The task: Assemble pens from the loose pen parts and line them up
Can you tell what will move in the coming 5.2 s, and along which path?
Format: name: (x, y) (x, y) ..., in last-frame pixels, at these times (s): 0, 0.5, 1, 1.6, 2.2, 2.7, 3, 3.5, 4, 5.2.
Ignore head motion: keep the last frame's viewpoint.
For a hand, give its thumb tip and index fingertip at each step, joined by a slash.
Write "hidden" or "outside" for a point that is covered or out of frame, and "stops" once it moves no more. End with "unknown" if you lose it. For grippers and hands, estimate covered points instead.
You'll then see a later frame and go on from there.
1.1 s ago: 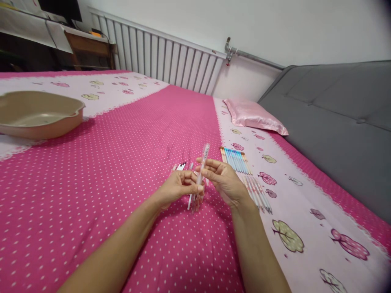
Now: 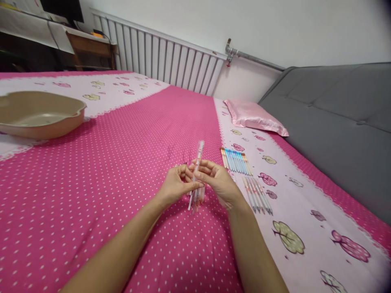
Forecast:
translucent pink pen: (197, 165) (201, 162) (179, 165) (230, 180) (242, 207) (241, 208) (242, 205) (245, 192) (244, 192) hidden
left hand: (205, 184)/(192, 180) (198, 172)/(192, 167) (182, 157)/(187, 164) (145, 192)/(137, 175) (133, 239)/(124, 208) (131, 238)/(123, 208) (131, 237)/(122, 208) (130, 233)/(123, 206) stops
right hand: (195, 172)/(194, 163) (196, 168)/(194, 167) (184, 182)/(185, 174) (236, 194)/(233, 187) (247, 221)/(252, 216) (251, 230)/(250, 225) (255, 226)/(251, 223) (255, 207)/(251, 207) (255, 207)/(251, 207) (253, 206)/(254, 207)

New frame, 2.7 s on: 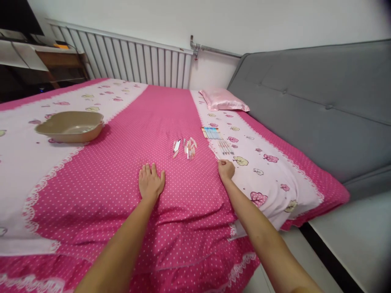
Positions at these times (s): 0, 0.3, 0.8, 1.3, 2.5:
right hand: (220, 161)/(220, 161) (221, 159)/(220, 159) (221, 151)/(220, 153) stops

